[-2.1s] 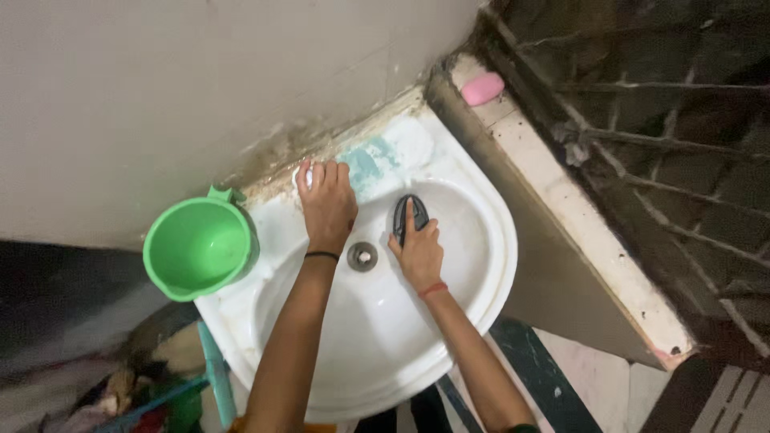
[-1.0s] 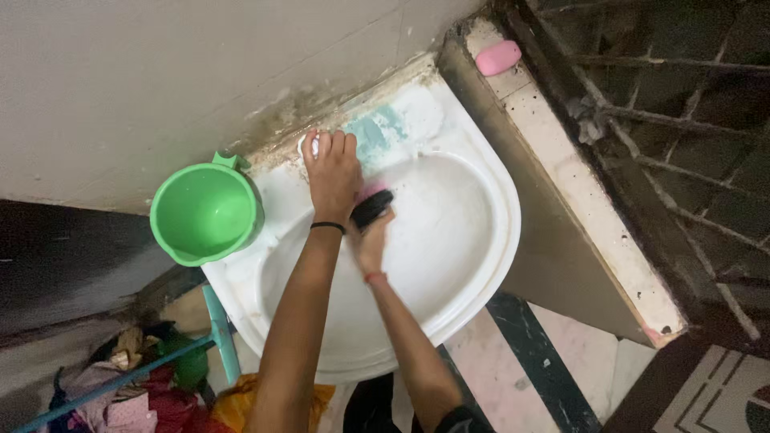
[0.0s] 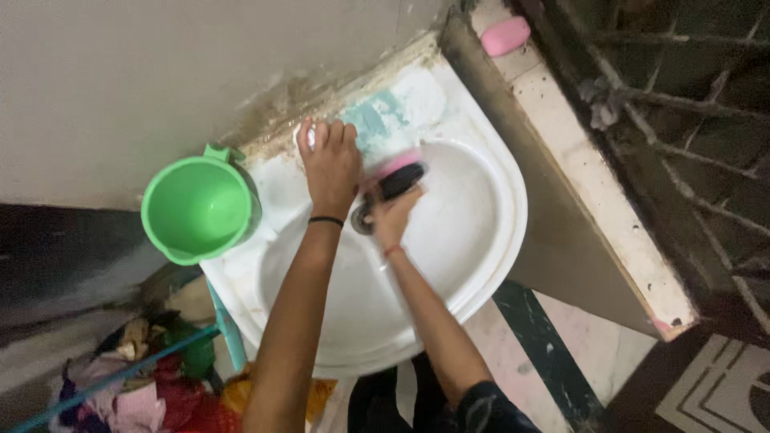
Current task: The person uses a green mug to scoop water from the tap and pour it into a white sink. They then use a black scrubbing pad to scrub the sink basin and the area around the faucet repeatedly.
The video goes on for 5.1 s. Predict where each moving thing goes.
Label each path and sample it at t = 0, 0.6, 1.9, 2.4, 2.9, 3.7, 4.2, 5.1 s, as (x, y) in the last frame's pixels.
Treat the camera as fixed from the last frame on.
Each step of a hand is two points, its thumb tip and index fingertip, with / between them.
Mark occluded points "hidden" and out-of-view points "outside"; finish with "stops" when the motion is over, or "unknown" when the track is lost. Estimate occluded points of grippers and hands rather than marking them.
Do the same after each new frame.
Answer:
black scrub brush with pink bristles: (395, 179) (444, 175) (424, 168) (406, 177) (388, 186) (413, 179) (407, 190) (374, 260)
right hand: (367, 190)/(405, 182) (450, 196)/(431, 172) (436, 194)/(417, 177) (403, 193)/(404, 168) (398, 194)/(393, 177) (433, 193)/(416, 181) (423, 212)/(411, 190) (386, 284)/(376, 255)

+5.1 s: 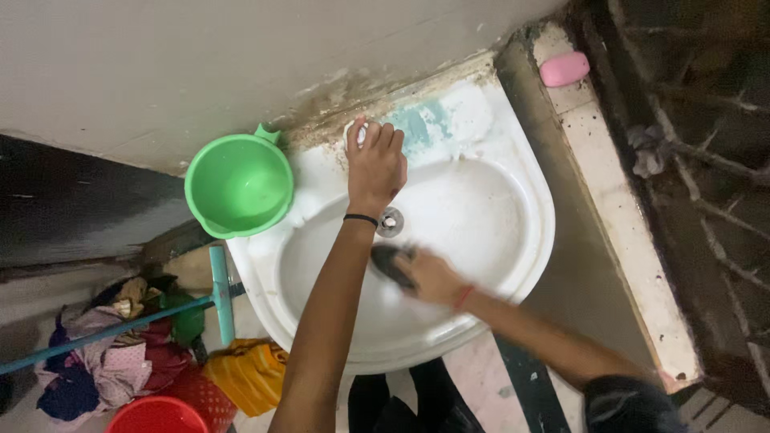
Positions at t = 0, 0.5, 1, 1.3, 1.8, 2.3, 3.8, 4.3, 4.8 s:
black scrub brush with pink bristles: (396, 266) (395, 260) (437, 217) (390, 261) (437, 224) (398, 243) (402, 246) (384, 267) (382, 257)
right hand: (403, 292)/(399, 261) (399, 285)/(392, 251) (431, 255)/(432, 225) (391, 288)/(385, 249) (430, 258)/(432, 229) (402, 274)/(405, 241) (406, 274)/(411, 245) (390, 285)/(388, 251) (385, 284)/(382, 246)

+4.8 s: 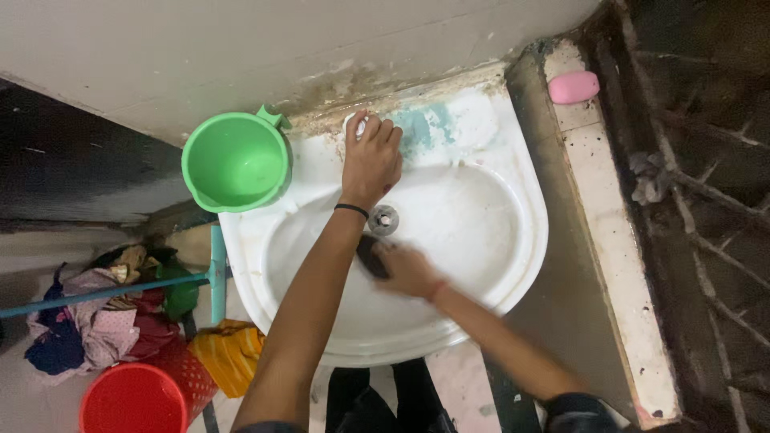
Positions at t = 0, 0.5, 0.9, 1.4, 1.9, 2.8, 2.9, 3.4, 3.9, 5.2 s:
black scrub brush with pink bristles: (375, 259) (326, 244) (378, 227) (405, 212) (425, 206) (394, 226) (396, 220) (383, 206) (410, 199) (333, 223)
right hand: (375, 287)/(376, 248) (362, 242)/(356, 227) (387, 251)/(371, 226) (411, 236)/(406, 213) (434, 234)/(426, 204) (408, 244)/(393, 218) (417, 227)/(384, 219) (405, 200)/(372, 210) (426, 205)/(392, 213) (332, 227)/(354, 187)

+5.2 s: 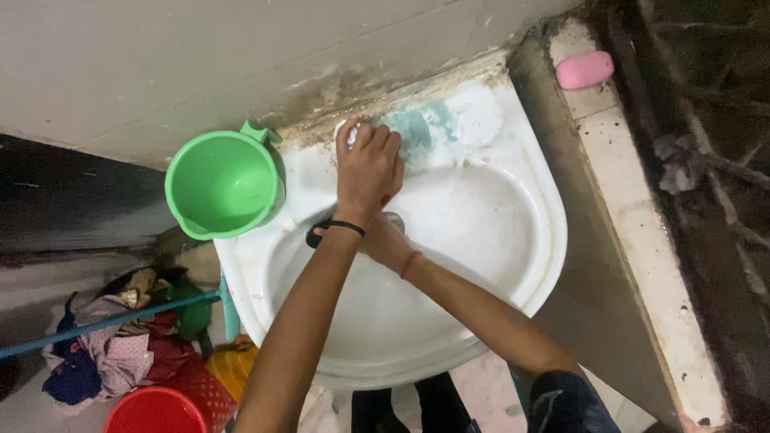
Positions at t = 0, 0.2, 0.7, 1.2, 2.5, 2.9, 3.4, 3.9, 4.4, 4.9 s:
black scrub brush with pink bristles: (334, 233) (409, 204) (410, 202) (414, 198) hidden (421, 190) (429, 203) (432, 207) (436, 233) (443, 230)
right hand: (333, 237)/(353, 194) (412, 224)/(403, 199) (431, 209)/(387, 215) (437, 204)/(387, 214) (365, 222)/(365, 203) (437, 199)/(396, 205) (438, 228)/(410, 198) (434, 235)/(420, 195) (437, 258)/(428, 213) (433, 251)/(422, 213)

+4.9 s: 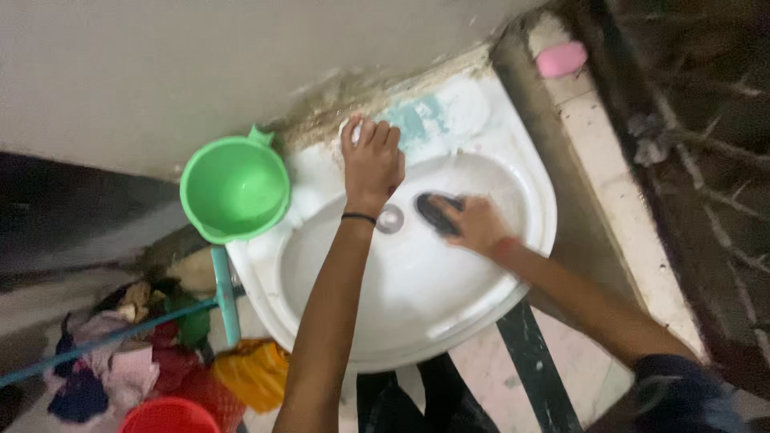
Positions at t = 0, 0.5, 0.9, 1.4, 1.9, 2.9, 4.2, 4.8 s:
black scrub brush with pink bristles: (443, 214) (463, 206) (446, 255) (445, 251) (440, 252) (461, 248) (458, 108) (495, 166)
left hand: (395, 146)/(394, 138) (395, 145)/(394, 136) (394, 142)/(393, 135) (394, 144)/(392, 138) (395, 141)/(393, 135) (391, 139)/(391, 135) (390, 134)/(396, 115) (390, 133)/(394, 119)
right hand: (435, 235)/(422, 199) (469, 238)/(449, 194) (427, 278)/(409, 245) (434, 276)/(419, 234) (441, 278)/(422, 247) (441, 275)/(428, 239) (430, 118)/(463, 90) (499, 140)/(485, 147)

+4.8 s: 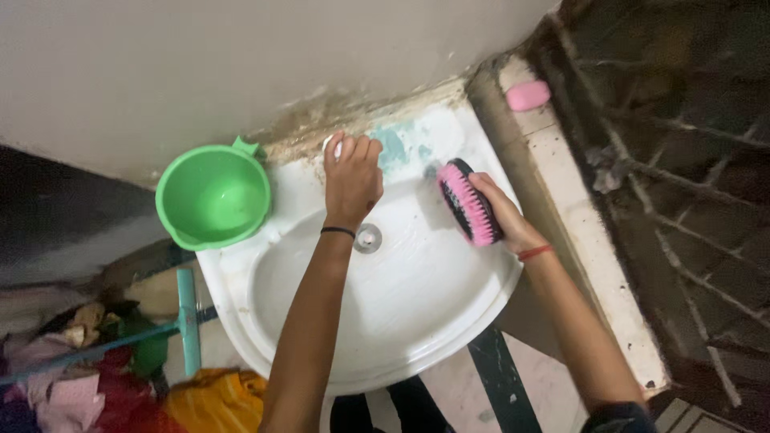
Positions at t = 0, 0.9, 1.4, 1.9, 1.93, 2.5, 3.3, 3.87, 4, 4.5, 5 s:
black scrub brush with pink bristles: (469, 202) (355, 317) (344, 320) (354, 286) (347, 305) (371, 326) (439, 211) (443, 209) (461, 214) (463, 215) (468, 219)
right hand: (472, 179)/(460, 185) (348, 336)/(347, 303) (334, 340)/(343, 309) (344, 300)/(355, 277) (340, 308)/(351, 287) (367, 341)/(367, 305) (426, 224)/(413, 207) (430, 221)/(413, 201) (443, 225)/(428, 204) (448, 227)/(432, 203) (455, 232)/(440, 211)

